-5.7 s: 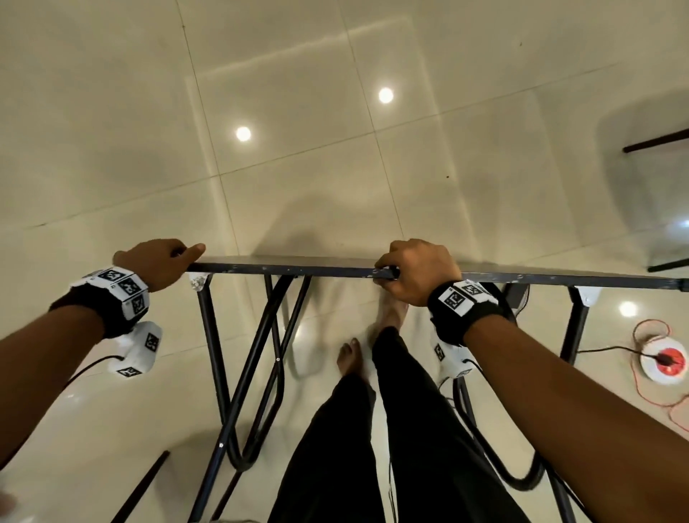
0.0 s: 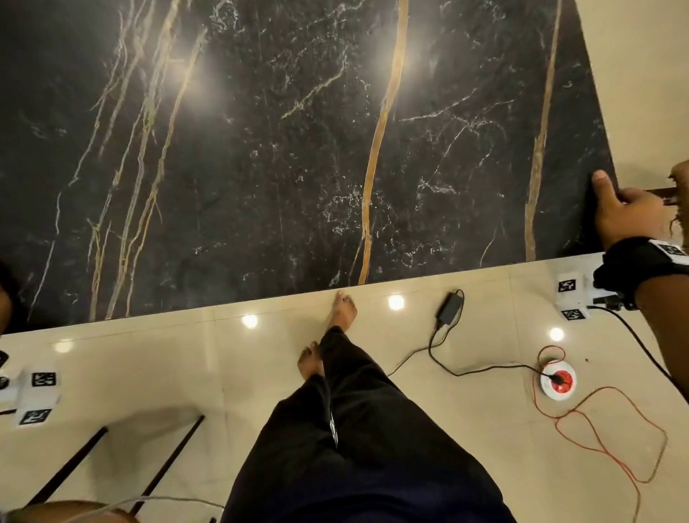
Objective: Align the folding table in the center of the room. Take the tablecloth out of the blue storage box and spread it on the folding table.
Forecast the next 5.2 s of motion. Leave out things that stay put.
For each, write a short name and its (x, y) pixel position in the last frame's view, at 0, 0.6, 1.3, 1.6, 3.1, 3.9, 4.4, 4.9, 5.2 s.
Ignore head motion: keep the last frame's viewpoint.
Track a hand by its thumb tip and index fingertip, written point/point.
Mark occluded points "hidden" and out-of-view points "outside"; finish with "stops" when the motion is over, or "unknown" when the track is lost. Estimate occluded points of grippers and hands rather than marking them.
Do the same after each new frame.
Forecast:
black marble-pattern folding table: (296, 108) (306, 166) (304, 178) (329, 150) stops
right hand: (597, 174)/(597, 216) (601, 252)/(592, 285) (491, 346)/(519, 297) (443, 354)/(448, 290) (594, 474)/(584, 450) outside outside outside outside

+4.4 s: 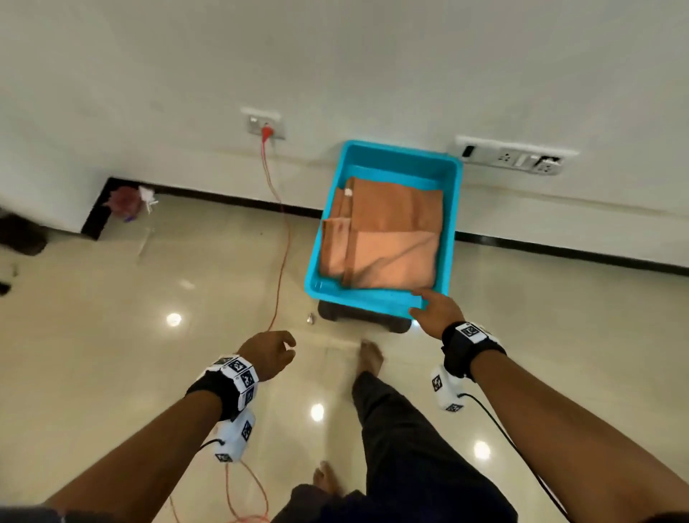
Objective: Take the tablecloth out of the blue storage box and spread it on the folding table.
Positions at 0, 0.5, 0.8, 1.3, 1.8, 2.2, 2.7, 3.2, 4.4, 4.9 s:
orange tablecloth: (382, 235) (382, 224) (382, 222) (384, 216) (393, 165) (433, 121) (611, 227) outside hidden hidden
left hand: (291, 355)/(291, 350) (359, 261)/(358, 249) (371, 276)/(374, 246) (374, 278)/(379, 242) (384, 205)/(373, 180) (379, 126)/(387, 121) (654, 158)/(661, 159) outside unknown
right hand: (410, 313)/(411, 297) (402, 276)/(417, 258) (406, 268)/(434, 249) (407, 251)/(413, 259) (393, 159)/(403, 162) (489, 64)/(509, 64) (669, 293)/outside outside unknown

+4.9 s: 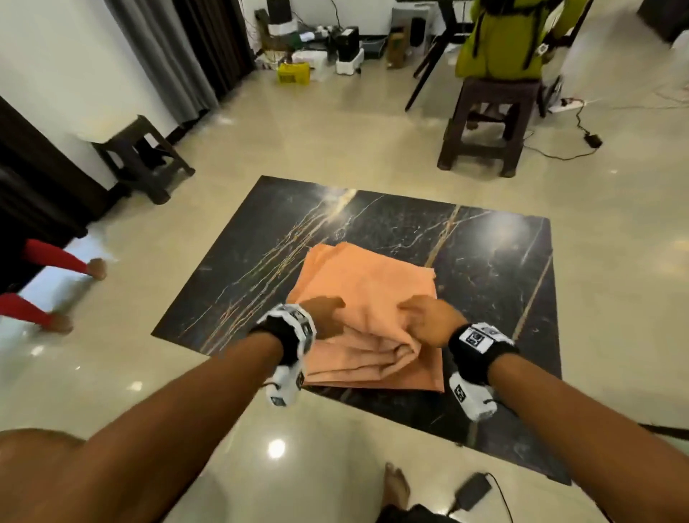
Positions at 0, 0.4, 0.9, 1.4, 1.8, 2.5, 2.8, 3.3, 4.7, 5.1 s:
orange tablecloth: (368, 315) (365, 312) (358, 294) (355, 276) (413, 304) (387, 299) (385, 300) (377, 291) (375, 273) (371, 275)
left hand: (340, 327)/(340, 300) (340, 365)/(348, 322) (311, 292)/(326, 278) (309, 249)/(301, 241) (374, 343)/(376, 313) (342, 309)/(346, 289) (361, 332)/(348, 302) (369, 324)/(355, 299) (387, 328)/(401, 304) (349, 294)/(353, 273)
right hand: (410, 326)/(403, 302) (394, 357)/(387, 319) (355, 352)/(350, 314) (424, 239)/(421, 231) (513, 339)/(515, 362) (483, 366)/(490, 388) (437, 328)/(438, 306) (399, 290)/(411, 261) (414, 323)/(414, 299) (394, 324)/(392, 308)

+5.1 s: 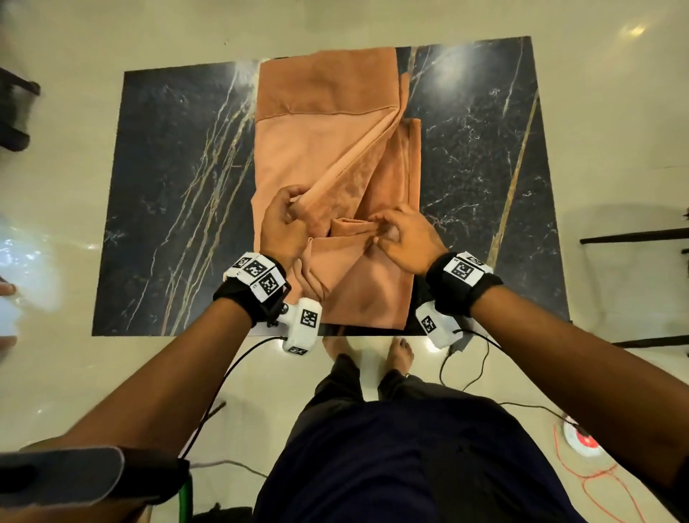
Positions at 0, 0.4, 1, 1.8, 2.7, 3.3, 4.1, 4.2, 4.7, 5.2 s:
orange tablecloth: (334, 189) (326, 198) (328, 195) (260, 213) (330, 215) (333, 214) (290, 218) (288, 220) (301, 217) (290, 219)
left hand: (314, 223)/(311, 194) (347, 255)/(335, 221) (306, 219)/(317, 203) (127, 242)/(99, 220) (263, 249)/(251, 225) (246, 249)/(224, 226) (87, 301)/(52, 300) (107, 263)/(76, 262) (243, 192)/(230, 138) (118, 186)/(121, 138)
right hand: (378, 241)/(370, 221) (387, 256)/(375, 246) (345, 230)/(351, 195) (322, 281)/(320, 240) (405, 252)/(429, 225) (342, 257)/(338, 218) (343, 243)/(337, 205) (338, 239)/(338, 207) (303, 221)/(294, 171) (303, 219)/(298, 168)

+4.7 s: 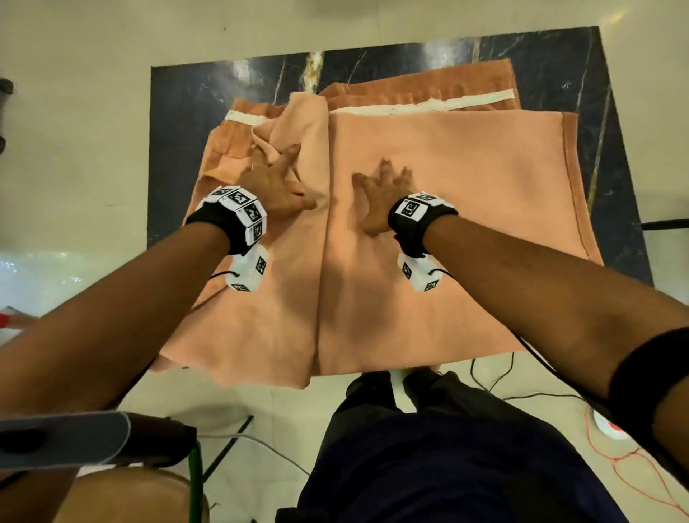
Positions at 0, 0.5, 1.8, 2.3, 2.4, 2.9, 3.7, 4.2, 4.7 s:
orange tablecloth: (371, 226) (357, 228) (354, 207) (335, 210) (335, 210) (339, 199) (414, 211) (427, 198) (407, 190)
left hand: (314, 203)/(291, 143) (165, 202)/(165, 147) (277, 263)/(265, 212) (306, 278)/(287, 224) (296, 278)/(287, 226) (292, 238)/(290, 211) (428, 228)/(419, 236) (381, 170)/(377, 144) (377, 110)/(349, 85)
right hand: (373, 231)/(356, 176) (373, 229)/(362, 173) (359, 200)/(378, 161) (356, 178)/(360, 142) (363, 201)/(373, 163) (384, 187)/(397, 146) (410, 178)/(407, 148) (458, 152)/(460, 119) (431, 113)/(438, 80)

